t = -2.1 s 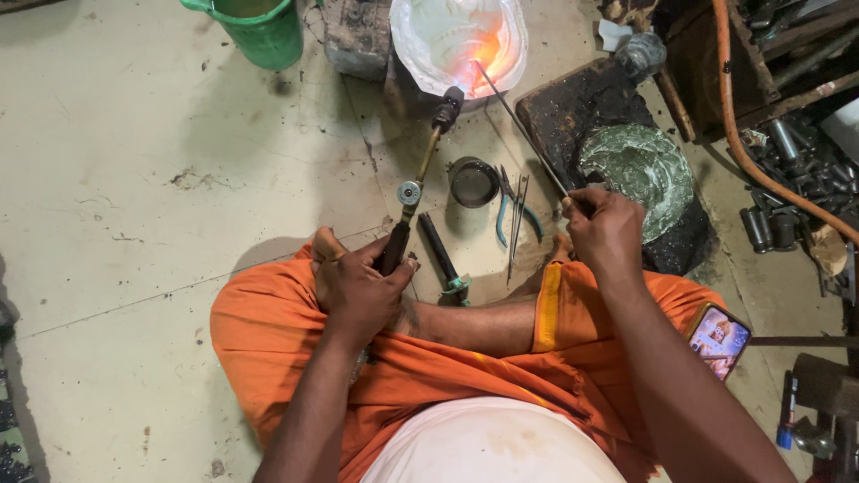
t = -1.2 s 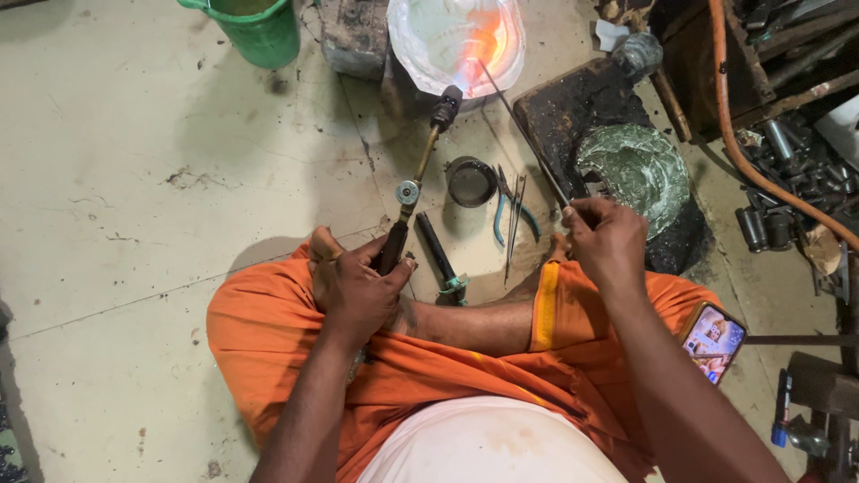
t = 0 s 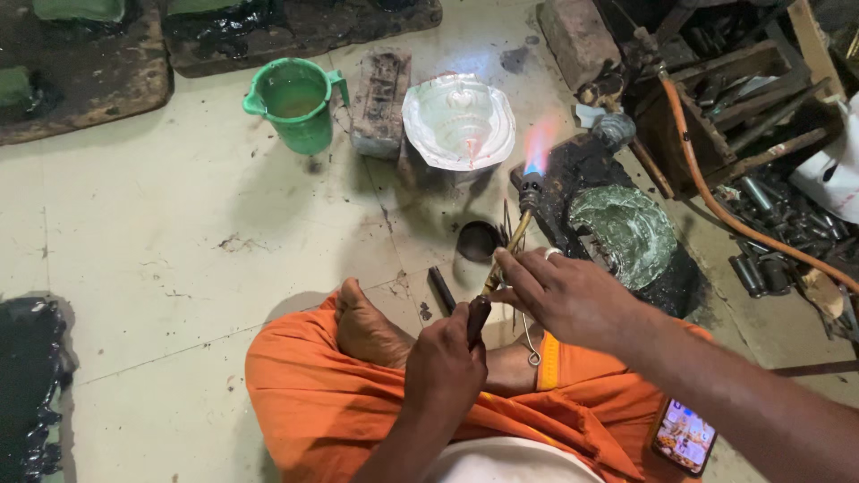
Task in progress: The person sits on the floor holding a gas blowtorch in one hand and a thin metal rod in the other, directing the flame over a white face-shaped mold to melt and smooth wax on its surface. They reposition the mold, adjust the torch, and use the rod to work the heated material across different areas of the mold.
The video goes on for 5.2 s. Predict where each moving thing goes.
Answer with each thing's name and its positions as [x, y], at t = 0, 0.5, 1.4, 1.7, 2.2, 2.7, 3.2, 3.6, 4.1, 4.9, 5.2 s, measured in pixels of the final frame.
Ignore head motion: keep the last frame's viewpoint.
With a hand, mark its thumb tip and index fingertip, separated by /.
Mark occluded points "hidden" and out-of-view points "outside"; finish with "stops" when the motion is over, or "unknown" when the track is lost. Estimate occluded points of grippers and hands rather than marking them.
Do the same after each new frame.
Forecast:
gas blowtorch: [497, 272] [479, 254] [322, 176] stops
thin metal rod: [521, 306] [521, 306] [521, 306] [518, 282] [528, 233] [542, 160] [494, 150] stops
blue-handled pliers: [507, 233] [507, 233] [507, 233] [507, 233] [507, 233] [507, 233] [507, 233] [511, 241] [515, 195] [507, 178] [506, 178]
left hand: [480, 342]/[465, 303] [459, 329]/[444, 289] [329, 214]/[313, 223] [322, 231]/[297, 193] [286, 324]/[269, 306] [293, 320]/[280, 307] stops
right hand: [505, 308]/[500, 256] [469, 243]/[492, 252] [504, 316]/[519, 327] [509, 307]/[525, 294] [544, 309]/[542, 296] [550, 242]/[549, 236] [531, 260]/[531, 258] [518, 251]/[518, 263] [526, 214]/[518, 218] [515, 199]/[512, 208] [514, 195]/[510, 206]

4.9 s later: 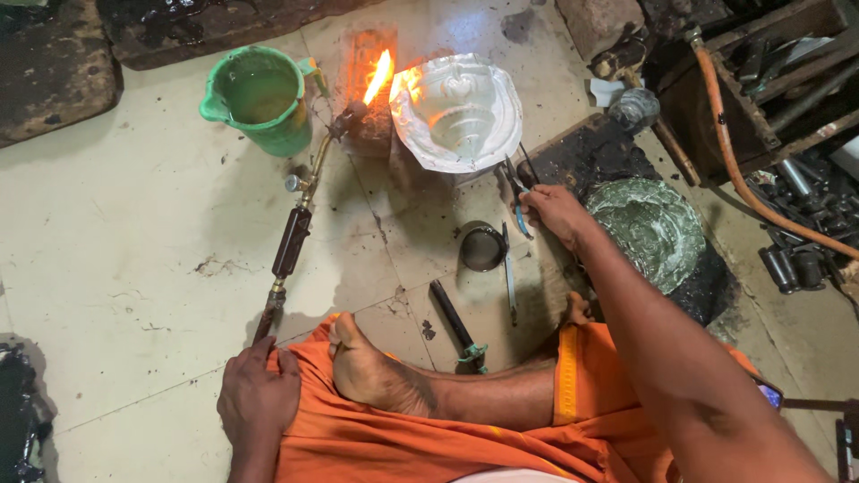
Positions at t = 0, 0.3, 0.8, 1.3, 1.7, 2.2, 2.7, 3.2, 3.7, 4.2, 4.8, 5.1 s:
white face-shaped mold: [456, 114] [456, 114] [457, 109] [491, 122] [459, 129] [459, 129] [459, 129] [451, 152] [449, 177] [453, 114] [452, 137] [453, 135]
blue-handled pliers: [518, 196] [518, 196] [508, 185] [462, 210] [393, 195] [528, 164] [555, 114] [541, 149] [516, 178] [489, 197] [468, 211] [479, 213]
right hand: [522, 195]/[518, 206] [522, 192]/[517, 204] [512, 175]/[508, 189] [463, 197]/[455, 211] [396, 181]/[387, 196] [538, 177]/[537, 187] [560, 126]/[570, 110] [556, 156]/[566, 174] [529, 176]/[538, 194] [497, 174]/[493, 190] [476, 210]/[473, 231] [486, 213]/[481, 229]

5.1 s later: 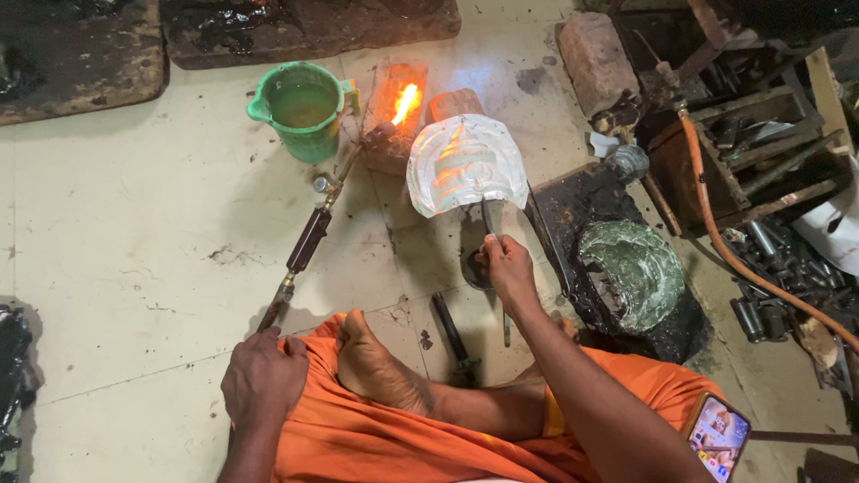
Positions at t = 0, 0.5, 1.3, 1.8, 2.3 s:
white face-shaped mold: [467, 164] [467, 164] [484, 152] [508, 159] [522, 159]
blue-handled pliers: [489, 231] [486, 234] [494, 251] [507, 265] [516, 263]
right hand: [489, 236]/[483, 252] [475, 239]/[480, 246] [482, 265]/[477, 262] [497, 273]/[495, 274] [506, 271]/[501, 274]

